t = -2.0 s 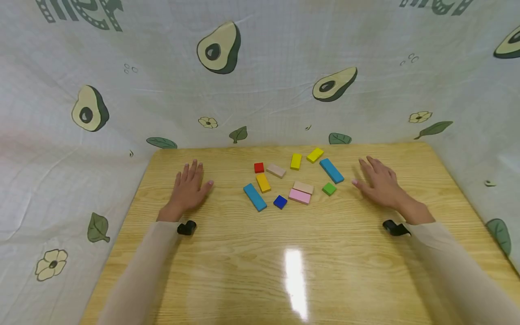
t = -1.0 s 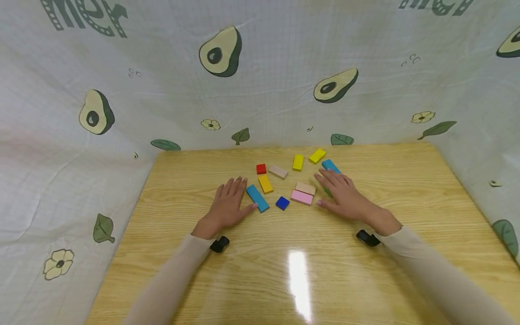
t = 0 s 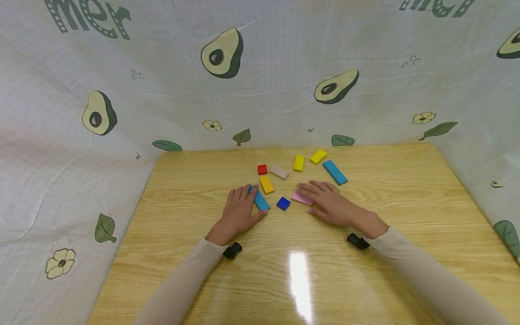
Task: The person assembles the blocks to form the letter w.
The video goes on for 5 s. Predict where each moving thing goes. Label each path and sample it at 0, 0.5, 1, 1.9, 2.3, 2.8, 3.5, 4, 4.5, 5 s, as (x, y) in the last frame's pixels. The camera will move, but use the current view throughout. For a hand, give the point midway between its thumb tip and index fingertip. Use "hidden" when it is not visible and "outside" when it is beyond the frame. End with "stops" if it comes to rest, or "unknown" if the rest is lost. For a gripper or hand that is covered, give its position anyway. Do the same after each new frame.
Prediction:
long light blue block: (259, 199) (259, 200) (258, 200) (242, 201) (225, 201) (215, 203) stops
pink block: (302, 199) (301, 199) (301, 200) (300, 202) (300, 202) (300, 203) (301, 202) (300, 204) (289, 195) (258, 193)
left hand: (263, 200) (264, 201) (264, 201) (247, 203) (229, 204) (218, 206) stops
right hand: (306, 201) (307, 202) (305, 201) (301, 204) (301, 204) (301, 204) (301, 204) (300, 206) (289, 199) (257, 195)

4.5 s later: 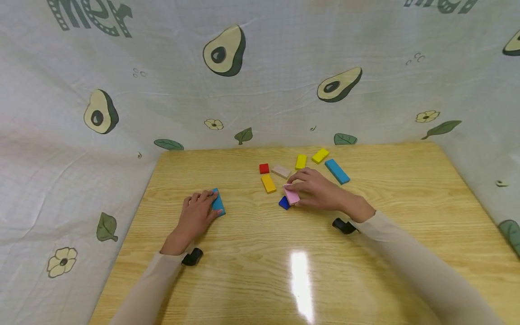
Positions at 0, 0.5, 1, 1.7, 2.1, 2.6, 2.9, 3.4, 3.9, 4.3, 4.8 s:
pink block: (292, 194) (260, 192) (238, 184) (218, 179) (214, 180) stops
right hand: (292, 198) (259, 194) (235, 186) (214, 180) (210, 180) (207, 183) (207, 182) (213, 185) (243, 189) (269, 192) (283, 205)

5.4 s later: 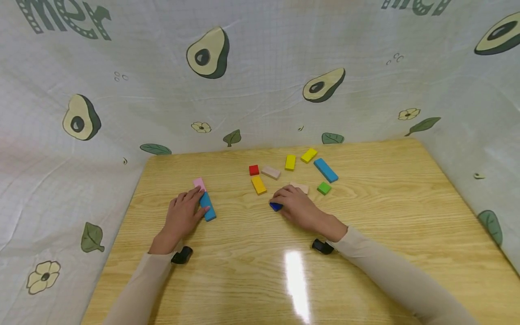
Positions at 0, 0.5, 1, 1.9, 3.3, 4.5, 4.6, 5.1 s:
dark blue square block: (276, 205) (276, 207) (257, 215) (225, 221) stops
right hand: (276, 208) (275, 210) (255, 218) (222, 223) (247, 201) (258, 187) (258, 187) (253, 194)

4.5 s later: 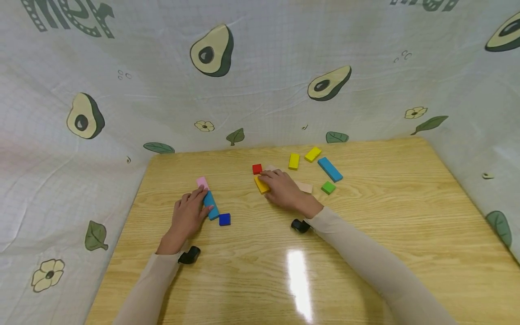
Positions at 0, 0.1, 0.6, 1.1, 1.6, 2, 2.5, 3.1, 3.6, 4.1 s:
orange block: (262, 184) (261, 185) (256, 191) (239, 201) (235, 204) stops
right hand: (262, 187) (261, 187) (256, 193) (239, 204) (234, 207) (233, 208) (251, 196) (282, 178) (279, 173) (276, 172)

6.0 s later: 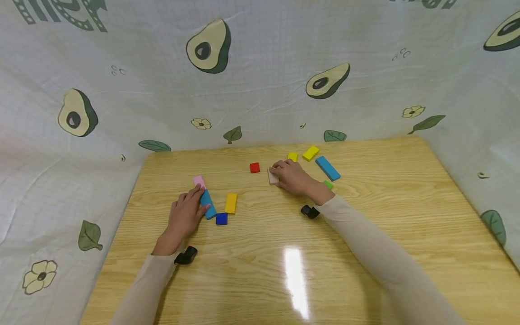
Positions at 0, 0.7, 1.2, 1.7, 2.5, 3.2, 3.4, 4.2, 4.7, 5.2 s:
beige wooden block: (273, 176) (272, 177) (252, 179) (241, 178) (233, 183) stops
left hand: (205, 198) (205, 198) (205, 198) (205, 198) (205, 198) (204, 198) (204, 197) (233, 194) stops
right hand: (274, 177) (273, 177) (252, 180) (240, 177) (232, 183) (233, 185) (234, 186) (265, 175) (268, 174) (266, 170)

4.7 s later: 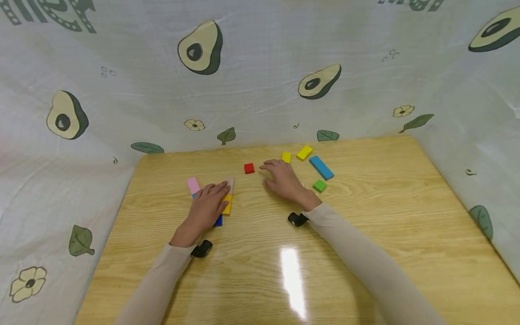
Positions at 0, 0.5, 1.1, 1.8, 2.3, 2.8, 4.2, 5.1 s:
red square block: (249, 168) (249, 168) (249, 168) (247, 169) (240, 173) stops
yellow block: (286, 159) (286, 159) (286, 159) (286, 159) (286, 159) (286, 159) (284, 161) (254, 181)
right hand: (262, 174) (260, 170) (255, 168) (249, 169) (241, 173) (245, 172) (285, 162) (254, 181)

